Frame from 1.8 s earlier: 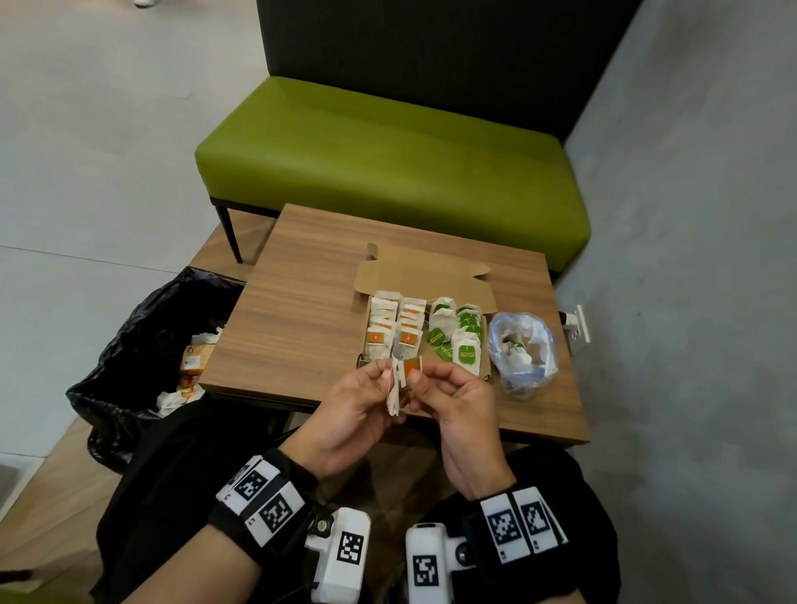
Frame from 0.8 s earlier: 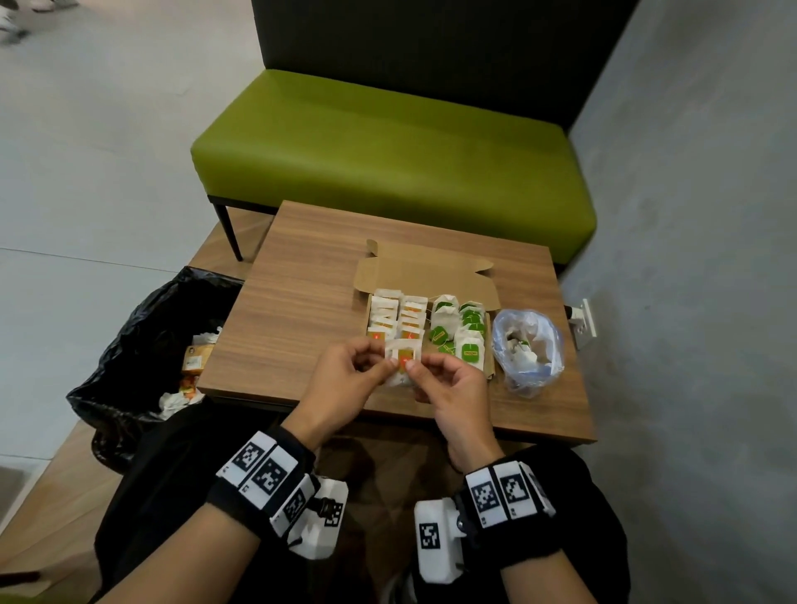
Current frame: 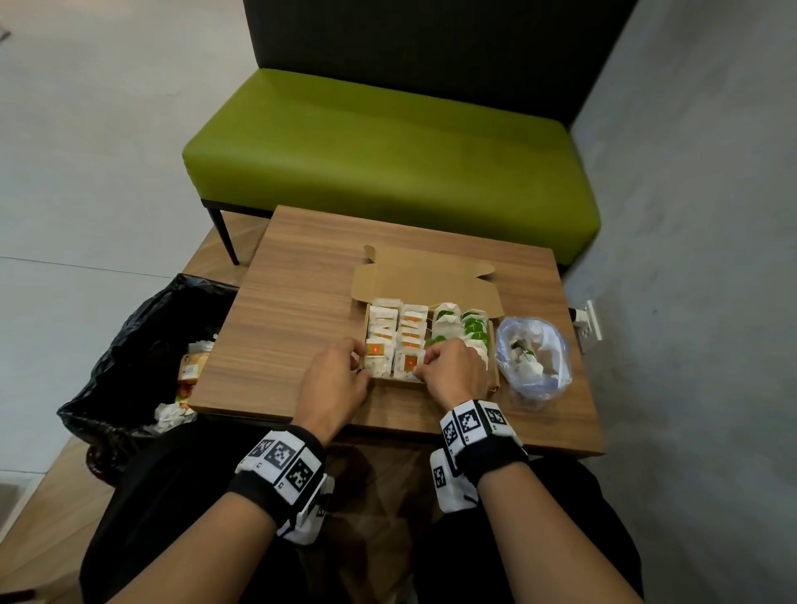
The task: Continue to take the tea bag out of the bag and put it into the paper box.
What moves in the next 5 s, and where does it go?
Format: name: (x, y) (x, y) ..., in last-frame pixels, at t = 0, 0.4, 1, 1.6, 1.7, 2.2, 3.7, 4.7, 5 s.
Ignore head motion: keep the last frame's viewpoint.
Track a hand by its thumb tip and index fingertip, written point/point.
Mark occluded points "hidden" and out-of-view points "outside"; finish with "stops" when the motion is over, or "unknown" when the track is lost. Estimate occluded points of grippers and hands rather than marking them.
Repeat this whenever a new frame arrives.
clear bluish plastic bag: (533, 359) (533, 359) (530, 358) (527, 361) (527, 360) (525, 361) (533, 350) (544, 346) (544, 346)
tea bag with green tag: hidden hidden hidden hidden hidden hidden (548, 325) (316, 336) (315, 349)
left hand: (369, 365)/(367, 347) (371, 364)/(368, 346) (444, 366)/(447, 341) (518, 395)/(523, 379) (522, 399)/(527, 381) (519, 412)/(530, 392) (524, 362)/(525, 356) (301, 331)/(298, 319) (299, 335)/(293, 329)
right hand: (414, 365)/(421, 364) (403, 374)/(421, 370) (545, 348)/(549, 347) (549, 356)/(547, 356) (530, 362)/(542, 367) (519, 373)/(542, 366) (562, 314)/(564, 311) (323, 334)/(330, 339) (331, 332)/(343, 342)

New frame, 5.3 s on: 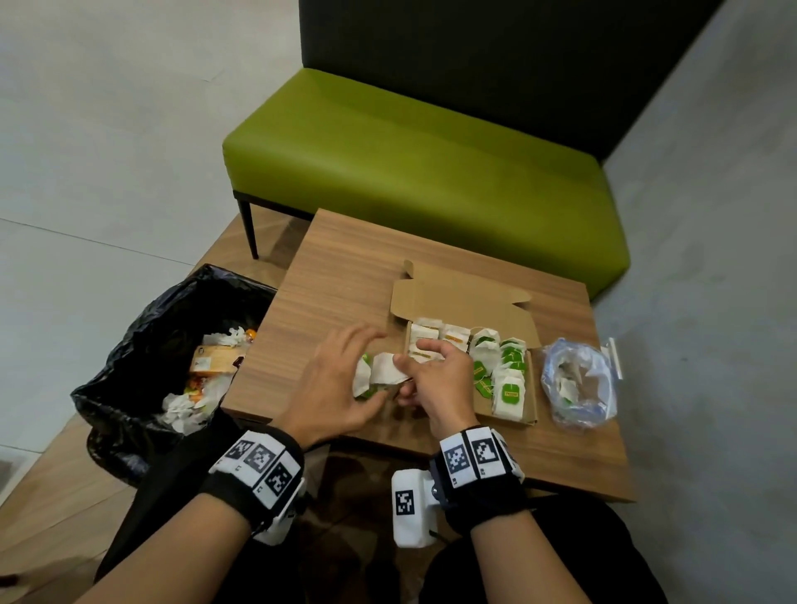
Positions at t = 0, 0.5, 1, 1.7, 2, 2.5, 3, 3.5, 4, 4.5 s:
tea bag with green tag: hidden hidden (461, 387) (465, 392) (447, 366) (478, 379) (520, 398) (505, 449) (483, 473) (489, 489)
white tea bag: hidden hidden hidden (455, 371) (418, 343) (361, 356) (353, 350) stops
tea bag with green tag: (369, 375) (340, 368) stops
left hand: (384, 387)/(382, 336) (418, 365)/(424, 364) (447, 369)/(448, 364) (447, 370)/(452, 375) (416, 354)/(415, 356) (367, 341)/(365, 347) (490, 408)/(469, 344) (506, 449)/(486, 434) (458, 415)/(454, 437) (493, 465)/(482, 481)
right hand: (395, 353)/(412, 344) (451, 343)/(447, 355) (482, 358)/(479, 360) (516, 350)/(519, 347) (497, 316)/(500, 313) (540, 279)/(544, 275) (564, 330)/(577, 329) (593, 383)/(600, 362) (547, 523)/(557, 498) (474, 524)/(474, 522)

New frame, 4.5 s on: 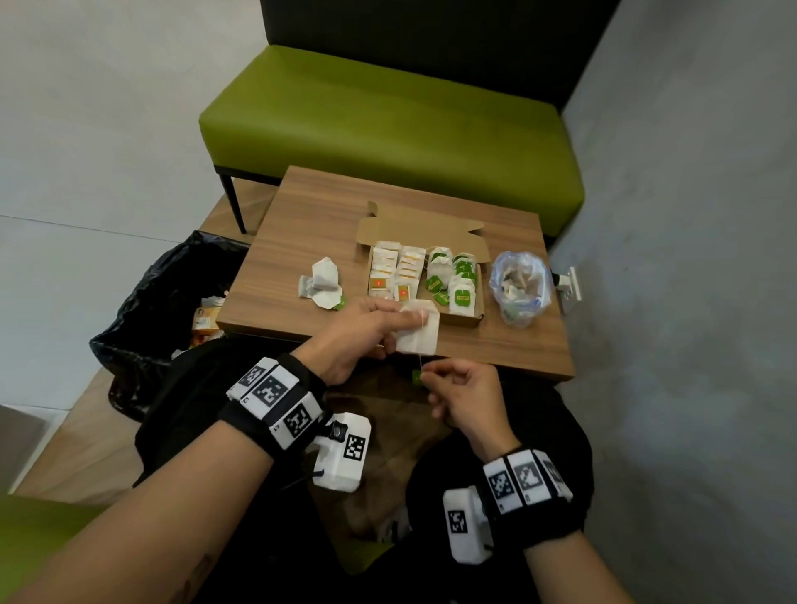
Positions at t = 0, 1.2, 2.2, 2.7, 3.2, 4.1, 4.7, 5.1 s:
tea bag with green tag: (418, 328) (425, 355) (441, 269) stops
white tea bag: (325, 274) (325, 274) (325, 274) (325, 274) (325, 274) (325, 266) (321, 259) (408, 284)
left hand: (424, 315)/(419, 330) (424, 347)/(435, 351) (439, 270)/(436, 269) (439, 272)/(435, 271) (394, 247)/(388, 239) (333, 281)/(317, 267) (321, 265)/(316, 270) (404, 289)/(402, 287)
right hand: (421, 376)/(421, 373) (440, 353)/(431, 341) (483, 321)/(481, 317) (477, 327)/(476, 321) (446, 318)/(444, 314) (384, 316)/(383, 315) (391, 311)/(388, 310) (418, 280)/(418, 268)

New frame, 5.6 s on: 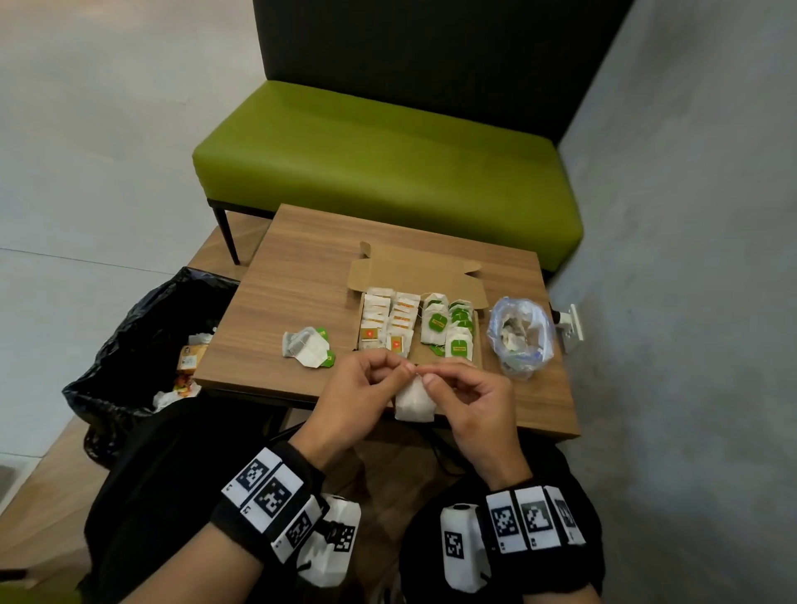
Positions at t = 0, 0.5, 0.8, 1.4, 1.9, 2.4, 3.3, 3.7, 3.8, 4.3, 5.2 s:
white tea bag: (415, 397) (435, 370) (437, 330) (446, 331) (447, 323) (429, 321) (429, 321) (429, 321) (429, 321) (429, 321) hidden
tea bag with green tag: (313, 352) (313, 352) (313, 352) (313, 352) (313, 352) (315, 350) (363, 343) (383, 355) (384, 355) (395, 358) (438, 342)
left hand: (409, 367)/(417, 371) (430, 363)/(434, 365) (432, 323)/(434, 327) (432, 323)/(432, 322) (424, 310)/(424, 312) (306, 339)/(288, 337) (349, 343)/(349, 333) (377, 363)/(382, 354) (378, 363)/(384, 357) (382, 336)/(399, 350) (430, 338)/(432, 335)
right hand: (426, 377)/(421, 368) (436, 363)/(435, 354) (467, 335)/(467, 325) (502, 355)/(500, 346) (491, 354)/(490, 346) (387, 376)/(381, 374) (377, 367)/(386, 311) (413, 353)/(402, 339) (406, 350)/(404, 339) (409, 357)/(410, 341) (489, 359)/(491, 349)

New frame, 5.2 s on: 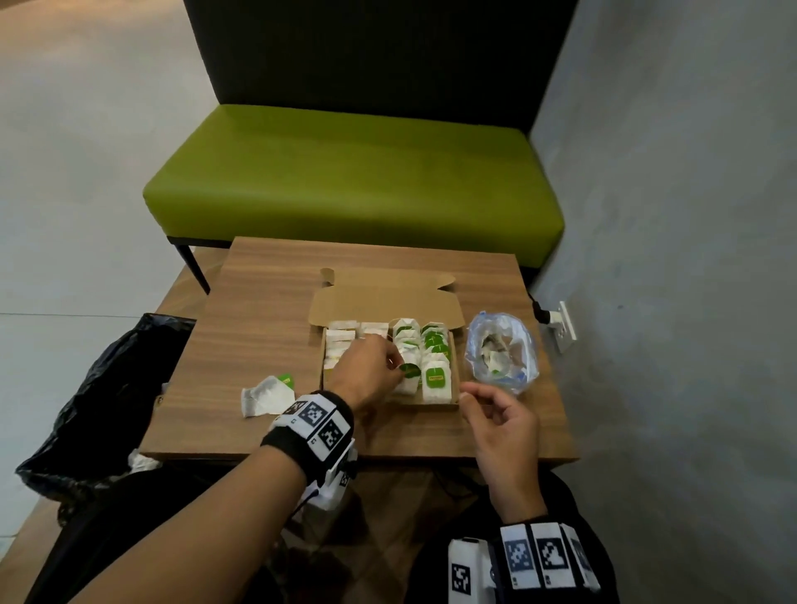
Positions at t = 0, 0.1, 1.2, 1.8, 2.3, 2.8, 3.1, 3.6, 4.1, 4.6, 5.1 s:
white tea bag: (269, 396) (269, 396) (269, 396) (259, 399) (332, 428) (398, 386) (407, 373) (410, 381) stops
tea bag with green tag: (261, 399) (261, 399) (261, 399) (261, 399) (261, 399) (261, 399) (261, 399) (261, 399) (275, 395) (265, 396) (336, 445)
left hand: (399, 371)/(402, 367) (397, 374)/(402, 371) (270, 397)/(279, 360) (276, 389)/(267, 394) (324, 399)/(326, 405) (392, 372)/(392, 378) (403, 358)/(401, 362) (400, 369)/(397, 366) (278, 414)/(268, 393) (263, 396)/(253, 402) (331, 419)/(342, 424)
right hand: (461, 395)/(462, 383) (459, 395)/(461, 385) (403, 402)/(398, 396) (383, 411)/(377, 406) (336, 421)/(332, 423) (422, 401)/(421, 392) (461, 402)/(459, 394) (456, 400)/(452, 392) (437, 399)/(433, 390) (415, 411)/(409, 406) (366, 422)/(371, 385)

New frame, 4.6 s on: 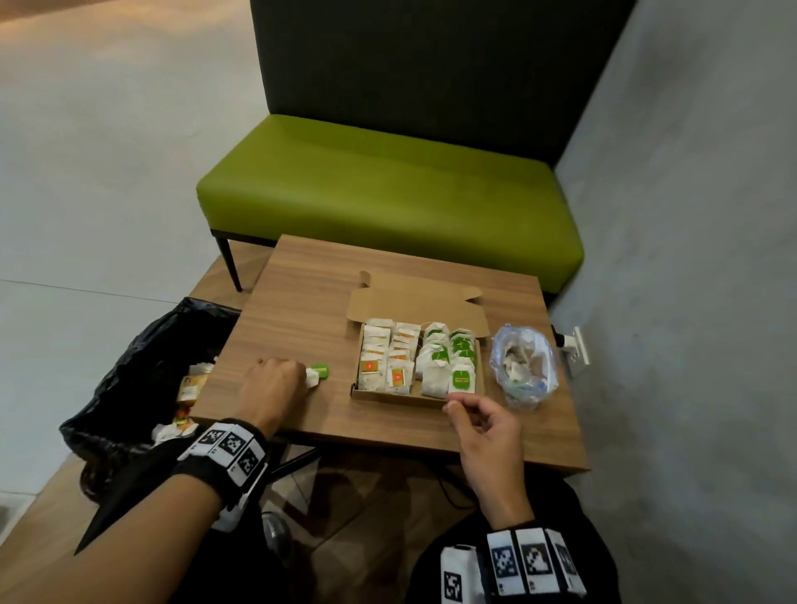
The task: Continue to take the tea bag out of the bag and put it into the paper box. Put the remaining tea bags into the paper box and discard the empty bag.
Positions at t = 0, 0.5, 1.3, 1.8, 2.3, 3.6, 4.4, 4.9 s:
clear bluish plastic bag: (523, 365) (523, 365) (523, 365) (523, 365) (523, 365) (447, 529) (423, 414) (390, 382)
tea bag with green tag: (310, 377) (394, 413) (423, 440) (442, 374) (438, 381) (449, 416) hidden hidden
left hand: (306, 379)/(294, 383) (381, 397)/(391, 402) (422, 433)/(431, 424) (438, 371)/(433, 367) (430, 374)/(426, 373) (461, 476)/(458, 489) (430, 354)/(427, 361) (372, 313)/(376, 344)
right hand: (451, 401)/(447, 395) (417, 399)/(423, 368) (424, 433)/(429, 426) (516, 408)/(514, 407) (522, 396)/(522, 394) (493, 521)/(510, 484) (458, 370)/(439, 374) (413, 340)/(409, 340)

